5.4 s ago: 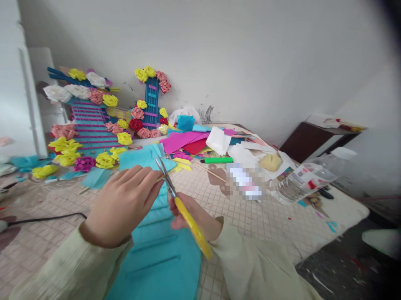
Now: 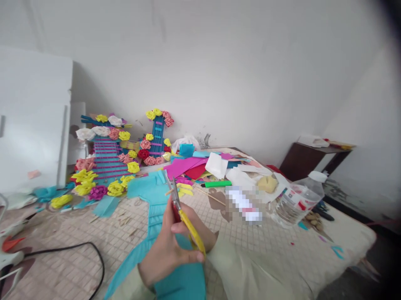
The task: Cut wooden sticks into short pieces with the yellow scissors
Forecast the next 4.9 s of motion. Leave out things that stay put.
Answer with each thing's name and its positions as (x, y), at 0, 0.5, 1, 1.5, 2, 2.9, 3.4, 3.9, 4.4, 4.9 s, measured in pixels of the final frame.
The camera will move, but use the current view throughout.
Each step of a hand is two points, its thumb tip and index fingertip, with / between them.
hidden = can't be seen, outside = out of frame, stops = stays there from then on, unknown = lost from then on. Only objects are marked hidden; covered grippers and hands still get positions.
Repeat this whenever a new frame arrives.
yellow and red handled scissors: (180, 212) (175, 215) (175, 212) (177, 221) (173, 224) (183, 211) (180, 215) (180, 215) (179, 216) (180, 218)
short wooden stick: (170, 191) (166, 194) (165, 192) (166, 201) (161, 211) (168, 186) (166, 192) (168, 194) stops
left hand: (202, 255)/(171, 196) (196, 259)/(166, 204) (195, 253)/(170, 206) (159, 227)/(158, 204) (151, 221)/(156, 218) (160, 191)/(160, 207) (165, 193)/(163, 204) (168, 195)/(166, 203) (168, 196)/(167, 201) (168, 198)/(166, 203)
right hand: (168, 229)/(174, 219) (156, 252)/(161, 222) (158, 238)/(168, 228) (162, 241)/(174, 225) (163, 257)/(170, 209) (179, 230)/(166, 211) (179, 233)/(169, 223) (173, 222)/(166, 221) (172, 226)/(168, 225) (169, 232)/(176, 226)

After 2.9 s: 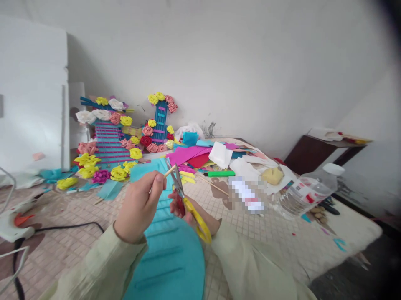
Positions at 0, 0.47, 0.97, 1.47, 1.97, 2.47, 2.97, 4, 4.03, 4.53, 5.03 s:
yellow and red handled scissors: (184, 198) (182, 201) (181, 202) (180, 203) (181, 205) (183, 206) (186, 206) (183, 208) (183, 208) (184, 204) hidden
short wooden stick: (169, 172) (168, 178) (169, 180) (169, 181) (170, 182) (172, 184) (177, 181) (174, 185) stops
left hand: (161, 176)/(161, 193) (167, 179)/(164, 190) (169, 181)/(167, 190) (170, 183)/(169, 188) (170, 185)/(167, 189) (172, 187)/(170, 189) (175, 185)/(171, 195) (172, 188)/(169, 198) (173, 188)/(169, 197) (170, 189)/(168, 193) (168, 186)/(165, 196)
right hand: (181, 216)/(168, 198) (180, 220)/(170, 209) (175, 209)/(167, 207) (173, 212)/(170, 211) (169, 218)/(177, 212) (171, 222)/(179, 213) (180, 227)/(183, 212) (176, 228)/(181, 216) (177, 228)/(182, 217) (172, 222)/(182, 214) unknown

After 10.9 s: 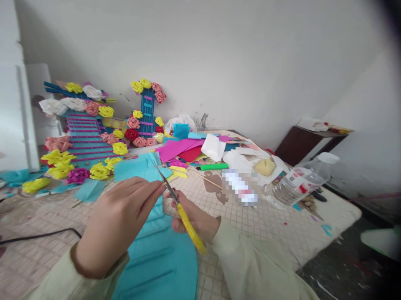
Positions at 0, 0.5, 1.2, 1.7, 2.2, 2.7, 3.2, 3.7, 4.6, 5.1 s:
yellow and red handled scissors: (178, 205) (180, 206) (185, 209) (184, 209) (182, 208) stops
short wooden stick: (166, 183) (169, 186) (179, 200) (177, 205) (175, 198) (174, 192) (175, 193) (174, 193) stops
left hand: (162, 194)/(161, 191) (160, 200)/(163, 200) (163, 211)/(173, 203) (165, 216)/(175, 211) unknown
right hand: (164, 227)/(164, 204) (164, 223)/(170, 200) (182, 219)/(183, 201) (170, 221)/(181, 193) (164, 236)/(173, 187) (164, 236)/(172, 187) (165, 234)/(171, 186) (171, 222)/(173, 198) (163, 239)/(171, 188) (163, 235)/(169, 191)

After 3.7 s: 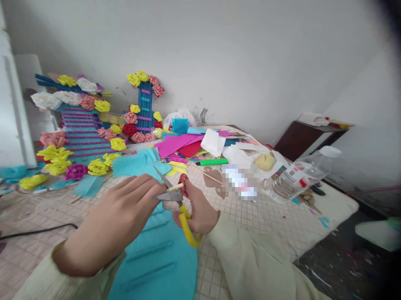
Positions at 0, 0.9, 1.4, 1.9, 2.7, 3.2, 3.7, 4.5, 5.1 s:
yellow and red handled scissors: (181, 203) (180, 205) (181, 203) (180, 204) (180, 203) (179, 203) (180, 205) (195, 184) (194, 194)
short wooden stick: (174, 188) (170, 188) (171, 188) (171, 187) (168, 186) hidden hidden (148, 171) (152, 196)
left hand: (160, 198)/(165, 202) (158, 199)/(158, 205) (158, 196)/(160, 204) (161, 197)/(162, 202) (161, 197)/(156, 202) unknown
right hand: (171, 217)/(173, 193) (162, 233)/(170, 183) (163, 229)/(169, 186) (166, 223)/(170, 191) (171, 216)/(176, 196) (169, 220)/(173, 196) (176, 220)/(178, 200) (193, 190)/(195, 181) (186, 189)/(183, 177)

